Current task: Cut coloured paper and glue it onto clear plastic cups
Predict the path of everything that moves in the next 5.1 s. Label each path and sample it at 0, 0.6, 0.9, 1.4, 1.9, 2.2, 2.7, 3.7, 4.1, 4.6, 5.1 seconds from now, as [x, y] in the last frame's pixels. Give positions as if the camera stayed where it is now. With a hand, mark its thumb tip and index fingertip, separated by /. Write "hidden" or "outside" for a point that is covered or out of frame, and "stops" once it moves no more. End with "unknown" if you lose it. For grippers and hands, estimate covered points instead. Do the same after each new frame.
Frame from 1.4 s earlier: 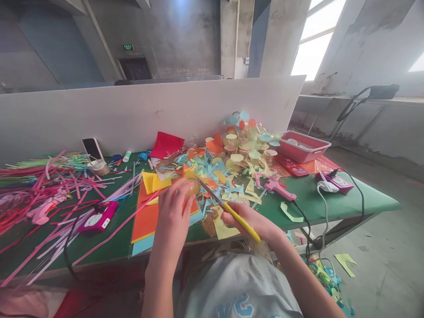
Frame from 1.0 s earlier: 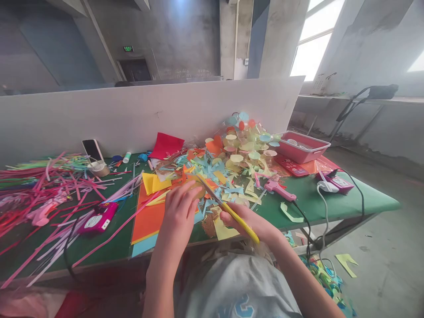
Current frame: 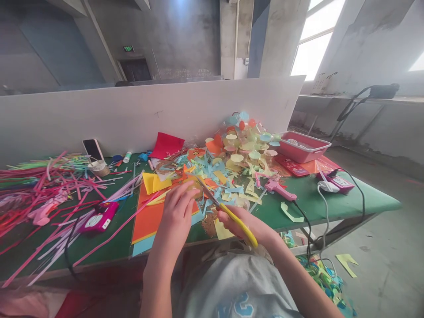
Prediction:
left hand: [191, 200]/[199, 194] [192, 202]/[202, 198] [194, 202]/[203, 200] [191, 203]/[201, 204] [193, 201]/[199, 192] [192, 198]/[190, 187] [190, 199]/[191, 188] [192, 203]/[197, 191] [194, 199]/[192, 185] [191, 199]/[188, 186] [190, 201]/[194, 188]

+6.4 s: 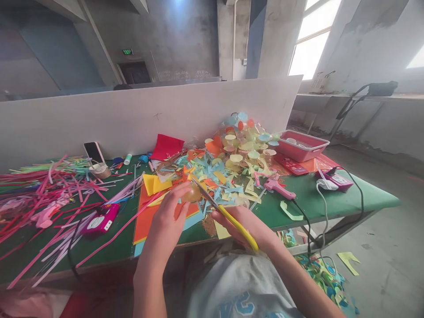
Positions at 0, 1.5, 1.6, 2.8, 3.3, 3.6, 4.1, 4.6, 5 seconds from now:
yellow-handled scissors: [221, 209] [211, 218] [209, 217] [217, 209] [213, 209] [207, 196] [207, 212] stops
clear plastic cup with bright yellow paper: [190, 193] [182, 203] [181, 202] [186, 209] [185, 206] [185, 204] [185, 201] [186, 200] [188, 202]
left hand: [188, 203]/[191, 191] [180, 209]/[184, 197] [179, 209]/[183, 196] [183, 214]/[189, 203] unknown
right hand: [211, 213]/[232, 225] [200, 223]/[219, 238] [198, 223]/[220, 239] [208, 208]/[223, 231] [205, 221]/[217, 229] [209, 201]/[213, 208] [189, 215]/[187, 189] [192, 210]/[188, 190] [199, 203]/[190, 196]

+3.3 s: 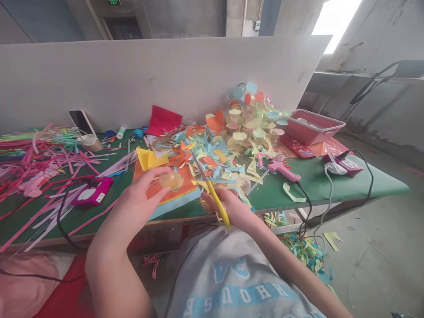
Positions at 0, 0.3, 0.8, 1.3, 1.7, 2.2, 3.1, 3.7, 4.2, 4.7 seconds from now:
yellow-handled scissors: [211, 186] [205, 173] [204, 189] stops
clear plastic cup with bright yellow paper: [180, 181] [179, 179] [179, 176] [181, 175] [183, 177] [187, 176] [194, 175] [210, 172] [210, 176] [214, 178]
right hand: [201, 198]/[214, 206] [207, 178]/[211, 185] [183, 191]/[182, 163] [187, 186]/[183, 164] [196, 179]/[185, 172] [190, 188]/[191, 170] [201, 176]/[201, 171] [222, 165]/[222, 178] [222, 168]/[218, 178] [223, 169]/[220, 179]

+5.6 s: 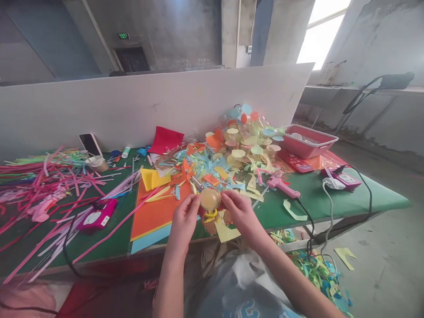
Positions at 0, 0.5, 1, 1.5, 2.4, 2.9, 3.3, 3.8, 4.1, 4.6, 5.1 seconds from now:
clear plastic cup with bright yellow paper: [209, 199] [174, 203] [177, 206] [179, 205] [181, 207] [180, 204] [204, 201] [217, 200] [210, 198] [203, 196] [203, 196]
pink hot glue gun: [281, 185] [281, 185] [281, 185] [281, 185] [281, 185] [281, 185] [279, 183] [290, 168] [278, 175] [243, 190] [237, 192]
left hand: [200, 195]/[202, 202] [166, 202]/[169, 204] [168, 203]/[171, 204] [171, 203]/[174, 205] [184, 210]/[180, 202] [184, 203]/[178, 199] [207, 202]/[201, 194] [220, 204]/[215, 193] [213, 200]/[207, 189] [208, 199]/[201, 189] [208, 199]/[202, 189]
right hand: [221, 194]/[217, 200] [217, 201]/[212, 204] [237, 189]/[231, 189] [245, 198]/[243, 193] [250, 185]/[248, 187] [260, 188]/[253, 185] [281, 188]/[285, 183] [284, 175]/[285, 176] [265, 180]/[264, 187] [236, 197]/[248, 213] [230, 200]/[247, 214]

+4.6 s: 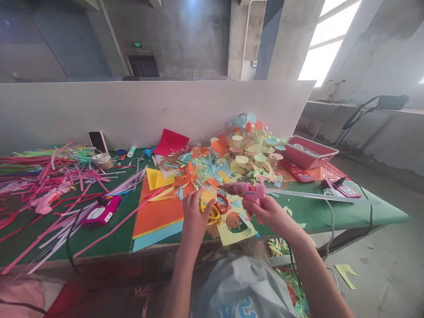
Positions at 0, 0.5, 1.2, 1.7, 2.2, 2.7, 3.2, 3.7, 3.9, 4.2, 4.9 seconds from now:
clear plastic cup with bright yellow paper: [208, 197] [209, 197] [207, 198] [207, 198] [209, 198] [209, 198] [198, 196] [196, 196] [201, 197] [209, 199] [218, 201]
pink hot glue gun: [249, 192] [244, 194] [243, 194] [244, 193] [244, 193] [243, 194] [277, 182] [283, 192] [285, 194] [289, 196] [289, 196]
clear plastic cup with pale yellow paper: hidden hidden hidden hidden hidden hidden [253, 193] [253, 193] [253, 193] [255, 191] [233, 195]
left hand: [213, 200]/[206, 191] [213, 200]/[207, 190] [212, 199]/[206, 191] [213, 200]/[205, 190] [214, 202]/[208, 191] [213, 201]/[207, 191] [203, 198]/[196, 190] [201, 198]/[194, 190] [205, 199]/[199, 191] [213, 201]/[208, 191] [224, 204]/[216, 192]
right hand: [242, 199]/[253, 216] [236, 202]/[252, 217] [238, 202]/[253, 215] [238, 201]/[256, 213] [238, 202]/[253, 214] [237, 202]/[249, 216] [272, 189]/[273, 187] [290, 198]/[290, 193] [271, 193]/[266, 183] [255, 195]/[252, 197] [239, 196]/[236, 198]

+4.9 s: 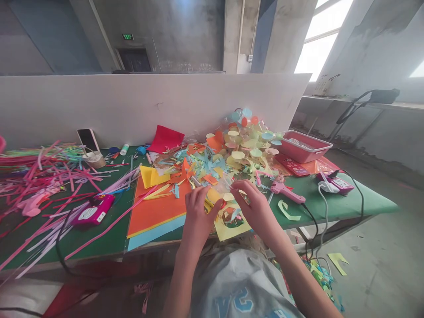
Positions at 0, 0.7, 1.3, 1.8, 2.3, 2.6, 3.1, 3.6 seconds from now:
clear plastic cup with bright yellow paper: [213, 197] [213, 197] [216, 197] [215, 198] [216, 196] [213, 198] [209, 192] [179, 196]
clear plastic cup with pale yellow paper: [229, 191] [228, 190] [231, 187] [232, 188] [231, 187] [227, 189] [215, 180] [182, 191]
left hand: [220, 200]/[212, 188] [219, 200]/[212, 187] [222, 203]/[215, 188] [222, 205]/[217, 191] [221, 203]/[217, 190] [219, 202]/[213, 189] [209, 196]/[206, 186] [178, 203]/[179, 195]
right hand: [235, 192]/[231, 194] [234, 192]/[230, 197] [237, 192]/[234, 174] [240, 191]/[235, 176] [238, 190]/[234, 177] [236, 189]/[229, 176] [216, 183]/[213, 172] [181, 192]/[175, 179]

